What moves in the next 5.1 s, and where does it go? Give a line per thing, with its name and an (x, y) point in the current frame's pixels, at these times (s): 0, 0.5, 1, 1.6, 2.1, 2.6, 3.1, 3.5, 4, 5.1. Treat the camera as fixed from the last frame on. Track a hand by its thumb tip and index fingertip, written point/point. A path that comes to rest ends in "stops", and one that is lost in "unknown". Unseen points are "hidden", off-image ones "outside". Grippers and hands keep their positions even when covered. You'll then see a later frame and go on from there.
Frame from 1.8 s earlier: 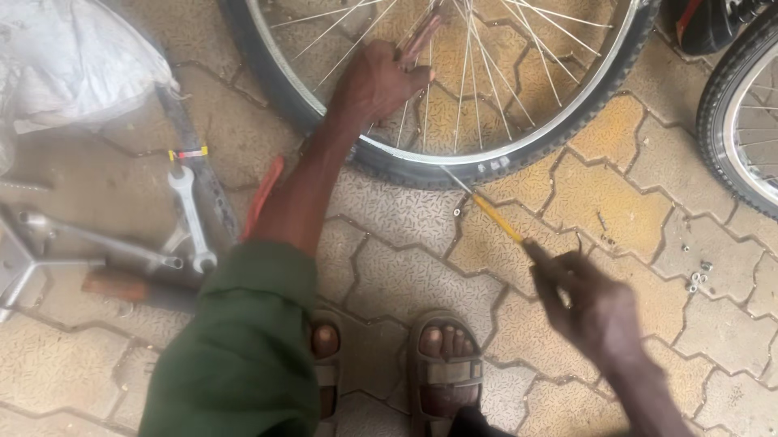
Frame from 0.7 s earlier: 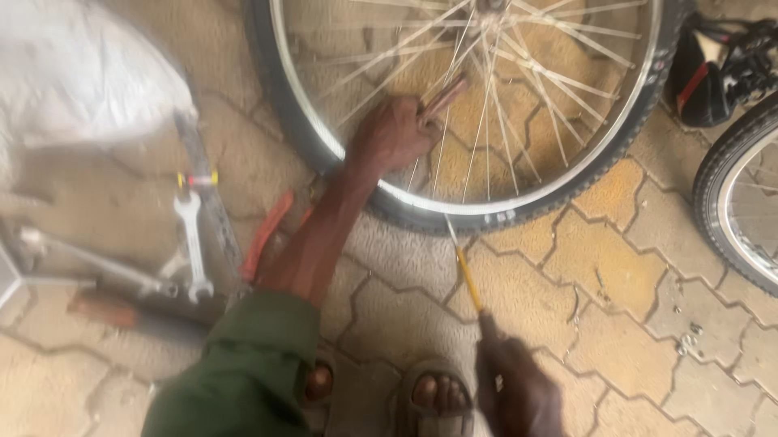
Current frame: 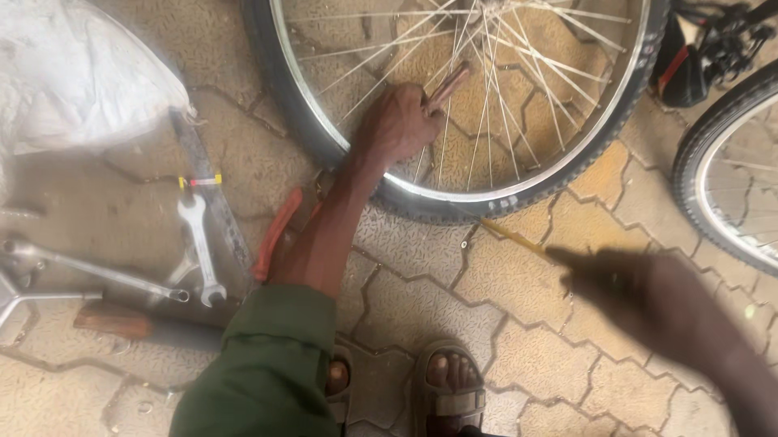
detached bicycle wheel with black tire: (468, 18) (466, 24) (471, 13) (471, 23) (471, 26) (469, 24) (471, 2) outside outside (460, 88)
yellow-shaft screwdriver with green handle: (535, 249) (476, 277) (471, 280) (523, 251) (534, 181) (515, 107) (555, 164) (514, 85) (442, 42) (501, 294)
flat screwdriver with reddish-brown handle: (428, 109) (422, 111) (425, 112) (434, 112) (433, 109) (430, 103) (424, 96) (427, 101) (399, 75) (399, 75)
left hand: (438, 121)/(419, 117) (427, 126)/(412, 121) (430, 121)/(417, 117) (440, 125)/(426, 118) (446, 122)/(425, 118) (466, 113)/(427, 102) (455, 109)/(413, 94) (461, 117)/(403, 59) (365, 151)/(311, 141) (328, 117)/(358, 100)
right hand: (577, 294)/(570, 283) (483, 310)/(485, 289) (477, 326)/(477, 296) (547, 289)/(533, 262) (562, 181)/(554, 176) (537, 112)/(528, 109) (595, 164)/(580, 159) (509, 137)/(506, 103) (447, 90)/(447, 49) (515, 336)/(518, 298)

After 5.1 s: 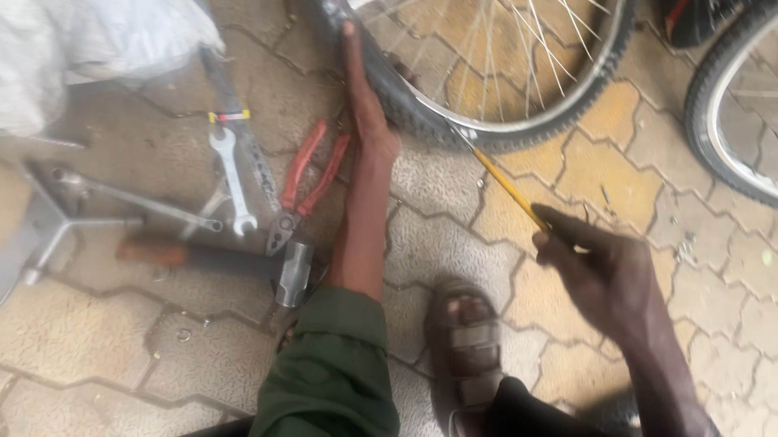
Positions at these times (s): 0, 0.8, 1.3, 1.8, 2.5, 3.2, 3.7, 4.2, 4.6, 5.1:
detached bicycle wheel with black tire: (474, 15) outside outside outside outside outside outside outside outside outside
yellow-shaft screwdriver with green handle: (523, 204) (479, 205) (478, 209) (524, 192) (535, 186) (463, 208) (510, 198) (559, 103) (557, 108) (479, 204)
left hand: (349, 43)/(373, 40) (351, 31)/(362, 38) (355, 42)/(378, 54) (363, 56)/(381, 63) (356, 50)/(373, 56) (356, 49)/(366, 56) (362, 59)/(382, 68) (365, 63)/(386, 73) (361, 60)/(373, 68) (353, 52)/(378, 66)
right hand: (538, 240)/(539, 208) (494, 245)/(498, 222) (491, 248)/(491, 225) (553, 221)/(546, 208) (556, 223)/(542, 198) (470, 256)/(472, 230) (533, 238)/(531, 210) (622, 92)/(591, 95) (609, 109)/(601, 105) (493, 254)/(492, 227)

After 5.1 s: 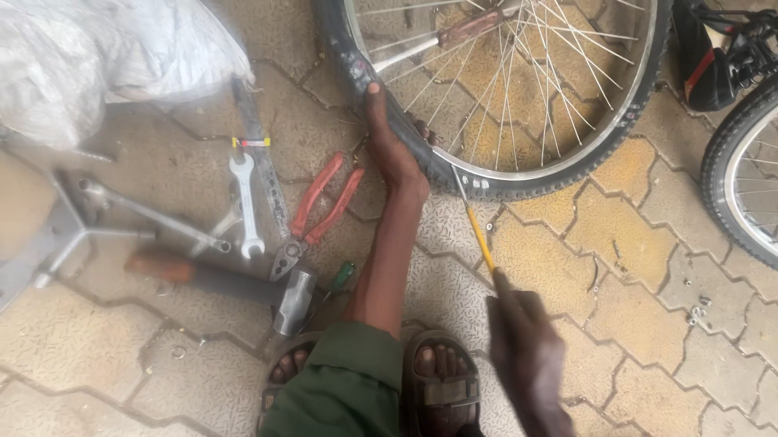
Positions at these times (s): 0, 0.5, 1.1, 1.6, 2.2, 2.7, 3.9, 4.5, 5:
detached bicycle wheel with black tire: (503, 15) (506, 12) outside outside (509, 0) outside outside (514, 1) outside
yellow-shaft screwdriver with green handle: (485, 248) (493, 244) (476, 249) (481, 250) (565, 191) (550, 208) (492, 246) (568, 164) (558, 97)
left hand: (373, 92)/(398, 103) (372, 91)/(396, 100) (372, 99)/(382, 103) (373, 97)/(385, 103) (377, 98)/(396, 102) (377, 94)/(396, 104) (384, 98)/(402, 107) (385, 105)/(405, 115) (383, 94)/(406, 106)
right hand: (495, 300)/(496, 272) (503, 288)/(501, 266) (478, 299)/(484, 271) (484, 298)/(489, 272) (600, 205)/(572, 184) (570, 235)/(560, 215) (498, 299)/(505, 270) (609, 159)/(598, 162) (591, 64)/(579, 60)

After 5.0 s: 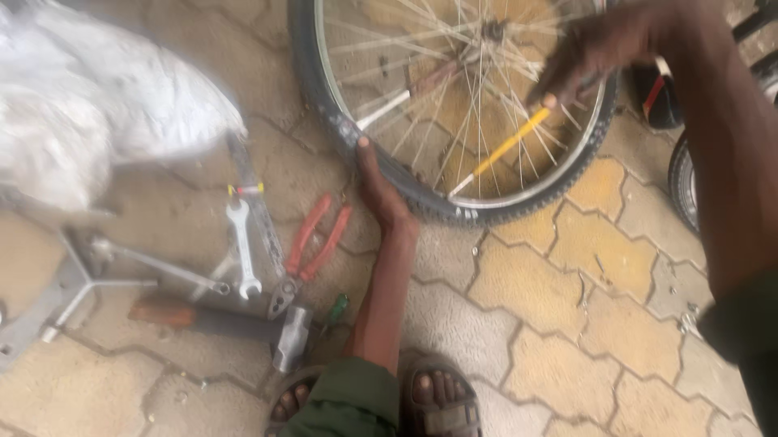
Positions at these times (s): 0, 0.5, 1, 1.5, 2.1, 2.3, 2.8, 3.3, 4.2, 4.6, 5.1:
yellow-shaft screwdriver with green handle: (523, 132) (534, 216) (481, 258) (459, 255) (460, 251) (455, 262) (487, 247) (502, 230) (478, 256) (519, 211) (519, 139)
left hand: (362, 142)/(385, 150) (337, 107)/(352, 111) (346, 116)/(367, 121) (362, 108)/(369, 114) (362, 117)/(378, 128) (365, 124)/(380, 134) (360, 145)/(378, 154) (359, 139)/(380, 149) (368, 150)/(386, 158) (372, 153)/(393, 161) (369, 142)/(380, 143)
right hand: (546, 103)/(537, 99) (555, 248)/(546, 237) (502, 307)/(498, 274) (469, 304)/(470, 277) (472, 305)/(470, 272) (461, 313)/(464, 278) (514, 288)/(506, 273) (534, 262)/(515, 241) (498, 296)/(503, 292) (548, 219)/(538, 213) (548, 119)/(527, 116)

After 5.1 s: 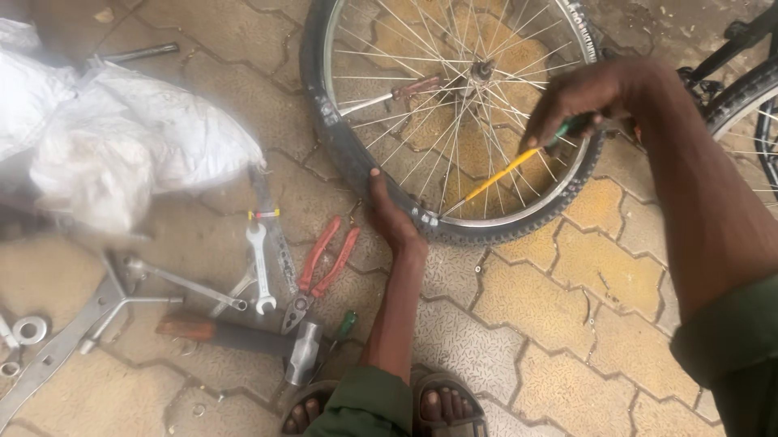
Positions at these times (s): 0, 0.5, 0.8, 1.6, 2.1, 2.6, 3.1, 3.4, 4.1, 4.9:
detached bicycle wheel with black tire: (459, 85) (460, 81) (464, 78) (467, 79) (465, 83) (465, 82) (467, 79) (462, 78) (463, 78) (465, 107)
yellow-shaft screwdriver with green handle: (513, 165) (524, 265) (512, 272) (511, 296) (496, 249) (503, 284) (472, 280) (479, 272) (538, 208) (513, 315)
flat screwdriver with reddish-brown handle: (393, 95) (393, 95) (393, 95) (393, 95) (393, 95) (393, 95) (393, 95) (393, 95) (393, 95) (460, 145)
left hand: (374, 172)/(385, 173) (360, 148)/(366, 148) (367, 153)/(378, 149) (367, 155)/(387, 162) (379, 161)/(378, 157) (369, 160)/(384, 160) (372, 148)/(385, 151) (366, 160)/(384, 163) (372, 154)/(392, 165) (367, 167)/(387, 176)
right hand: (538, 146)/(520, 144) (555, 285)/(541, 274) (529, 308)/(522, 281) (523, 342)/(527, 305) (499, 300)/(500, 265) (527, 331)/(523, 301) (477, 328)/(478, 301) (484, 311)/(483, 297) (564, 204)/(557, 201) unknown

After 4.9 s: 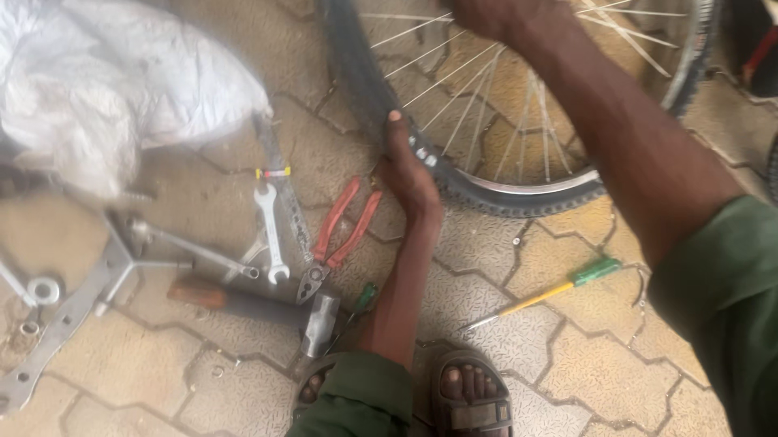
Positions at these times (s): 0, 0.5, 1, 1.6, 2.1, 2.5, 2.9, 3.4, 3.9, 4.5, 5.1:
detached bicycle wheel with black tire: (523, 36) (519, 31) (525, 24) (524, 36) (522, 42) (523, 35) (527, 34) (525, 30) (526, 6) (529, 14) (525, 8)
flat screwdriver with reddish-brown handle: (521, 77) (570, 140) (555, 229) (509, 217) (558, 155) (553, 212) (509, 220) (514, 186) (547, 189) (502, 212) (502, 208)
left hand: (393, 116)/(416, 126) (385, 92)/(391, 97) (494, 174)/(470, 148) (474, 173)/(461, 148) (464, 172)/(454, 151) (445, 137)/(409, 118) (459, 157)/(444, 134) (459, 168)/(448, 149) (426, 131)/(408, 121) (455, 152)/(450, 136) (457, 151)/(449, 130)

